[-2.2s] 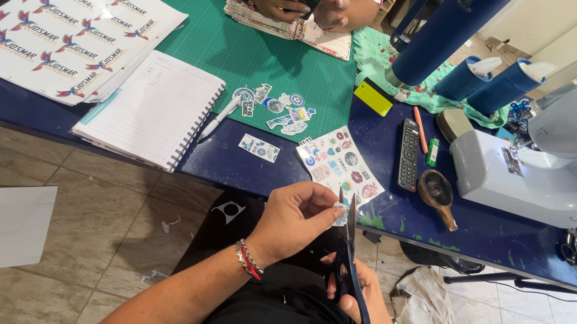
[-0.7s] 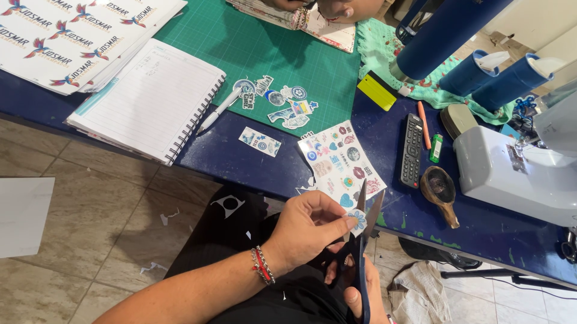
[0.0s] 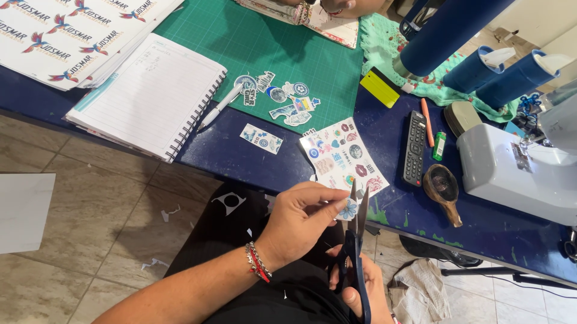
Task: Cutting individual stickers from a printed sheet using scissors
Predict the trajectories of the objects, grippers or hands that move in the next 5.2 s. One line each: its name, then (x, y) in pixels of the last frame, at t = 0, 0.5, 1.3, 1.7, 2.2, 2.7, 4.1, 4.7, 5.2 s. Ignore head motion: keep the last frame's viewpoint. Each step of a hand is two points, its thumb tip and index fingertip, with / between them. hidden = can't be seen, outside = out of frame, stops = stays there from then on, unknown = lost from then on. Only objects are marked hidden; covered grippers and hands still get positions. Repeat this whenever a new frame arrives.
left hand: (344, 205)/(349, 197) (341, 197)/(337, 195) (345, 211)/(338, 201) (352, 218)/(342, 211) (354, 219)/(339, 218) (346, 207)/(335, 202) (340, 208)/(345, 206) (343, 216)/(347, 207) (338, 209)/(343, 192)

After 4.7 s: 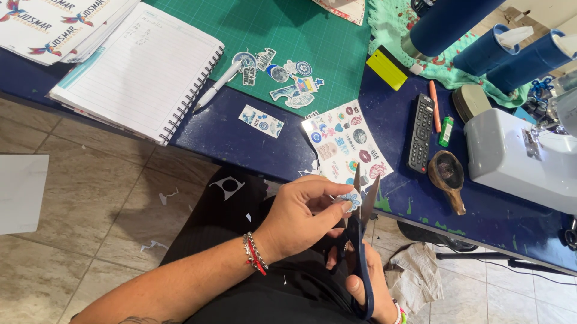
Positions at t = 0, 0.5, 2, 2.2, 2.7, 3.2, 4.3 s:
blue flower sticker: (352, 200) (349, 195) (350, 200) (354, 203) (360, 207) (356, 201) (342, 190)
left hand: (348, 206)/(353, 196) (343, 198)/(349, 180) (346, 202)/(345, 190) (350, 206)/(345, 201) (358, 213)/(344, 209) (350, 205)/(340, 201) (341, 196)/(332, 183)
right hand: (353, 280)/(329, 237) (350, 280)/(329, 242) (351, 282)/(325, 241) (354, 282)/(326, 240) (352, 278)/(340, 255) (351, 277)/(332, 241) (343, 278)/(332, 254)

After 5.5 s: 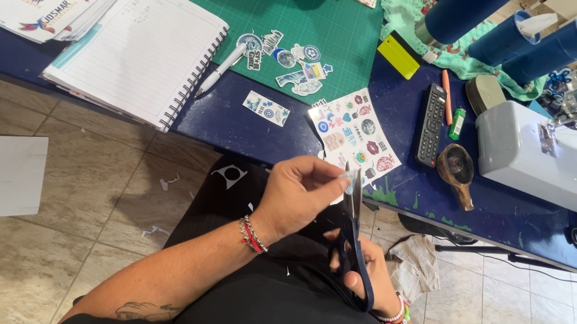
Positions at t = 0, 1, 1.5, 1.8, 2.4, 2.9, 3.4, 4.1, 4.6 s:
blue flower sticker: (348, 183) (357, 193) (358, 197) (360, 197) (354, 185) (351, 179) (356, 186) (352, 186) (347, 185)
left hand: (347, 181)/(343, 179) (355, 198)/(343, 196) (360, 203)/(342, 206) (362, 204)/(342, 208) (352, 187)/(345, 190) (347, 179)/(343, 177) (351, 186)/(350, 186) (350, 186)/(349, 181) (348, 183)/(344, 183)
right hand: (350, 276)/(334, 252) (359, 275)/(328, 232) (354, 271)/(332, 233) (352, 268)/(333, 235) (349, 269)/(333, 238) (348, 269)/(333, 242) (356, 274)/(330, 229) (352, 272)/(329, 234) (349, 273)/(327, 238)

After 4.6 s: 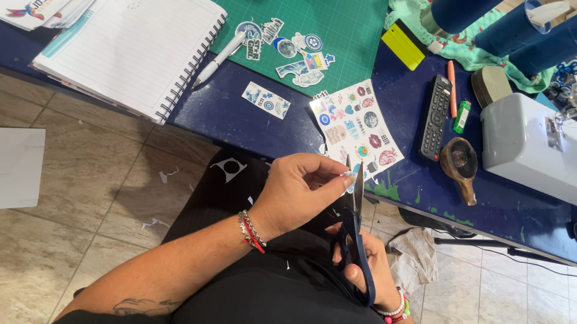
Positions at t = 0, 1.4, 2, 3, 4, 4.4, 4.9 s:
blue flower sticker: (349, 181) (360, 191) (355, 186) (354, 183) (345, 179) (352, 185) (362, 190)
left hand: (350, 179)/(346, 178) (358, 191)/(344, 188) (352, 182)/(350, 180) (350, 187)/(357, 169) (346, 176)/(344, 171) (350, 184)/(345, 180) (360, 195)/(347, 198)

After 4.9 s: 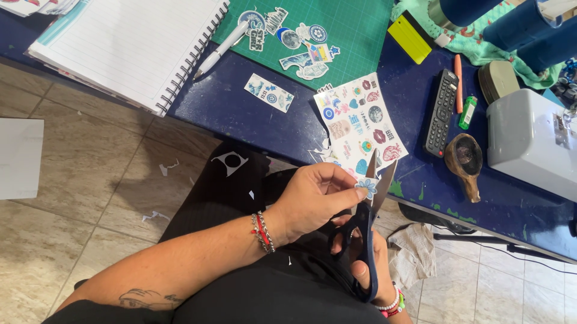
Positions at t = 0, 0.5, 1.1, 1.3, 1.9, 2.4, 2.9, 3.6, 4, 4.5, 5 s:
blue flower sticker: (367, 187) (369, 190) (364, 182) (362, 180) (353, 174) (351, 173) (363, 186) (362, 187) (365, 187) (360, 180) (357, 175)
left hand: (365, 192)/(352, 195) (368, 195)/(356, 199) (360, 181)/(351, 186) (357, 177)/(350, 181) (354, 166)/(347, 171) (354, 167)/(346, 169) (360, 185)/(352, 188) (361, 186)/(352, 192) (363, 188)/(353, 192) (358, 177)/(354, 177) (354, 178)/(355, 166)
right hand: (360, 266)/(335, 224) (358, 265)/(337, 225) (357, 263)/(337, 230) (355, 264)/(337, 232) (349, 267)/(334, 238) (351, 268)/(332, 241) (358, 264)/(331, 226) (358, 264)/(330, 225) (357, 262)/(332, 226) (354, 261)/(335, 229) (353, 261)/(337, 234)

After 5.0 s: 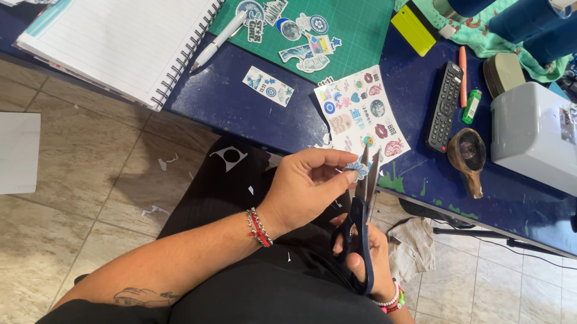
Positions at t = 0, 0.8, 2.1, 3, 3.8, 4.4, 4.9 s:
blue flower sticker: (357, 171) (356, 176) (353, 175) (351, 175) (358, 185) (365, 188) (366, 188)
left hand: (354, 175)/(356, 162) (352, 176)/(359, 166) (351, 176)/(352, 166) (353, 171)/(346, 168) (357, 185)/(352, 178) (364, 188)/(352, 185) (364, 189)/(352, 186)
right hand: (353, 258)/(337, 230) (353, 261)/(328, 220) (347, 259)/(329, 225) (349, 262)/(331, 231) (357, 266)/(327, 223) (353, 261)/(333, 220) (351, 260)/(335, 224)

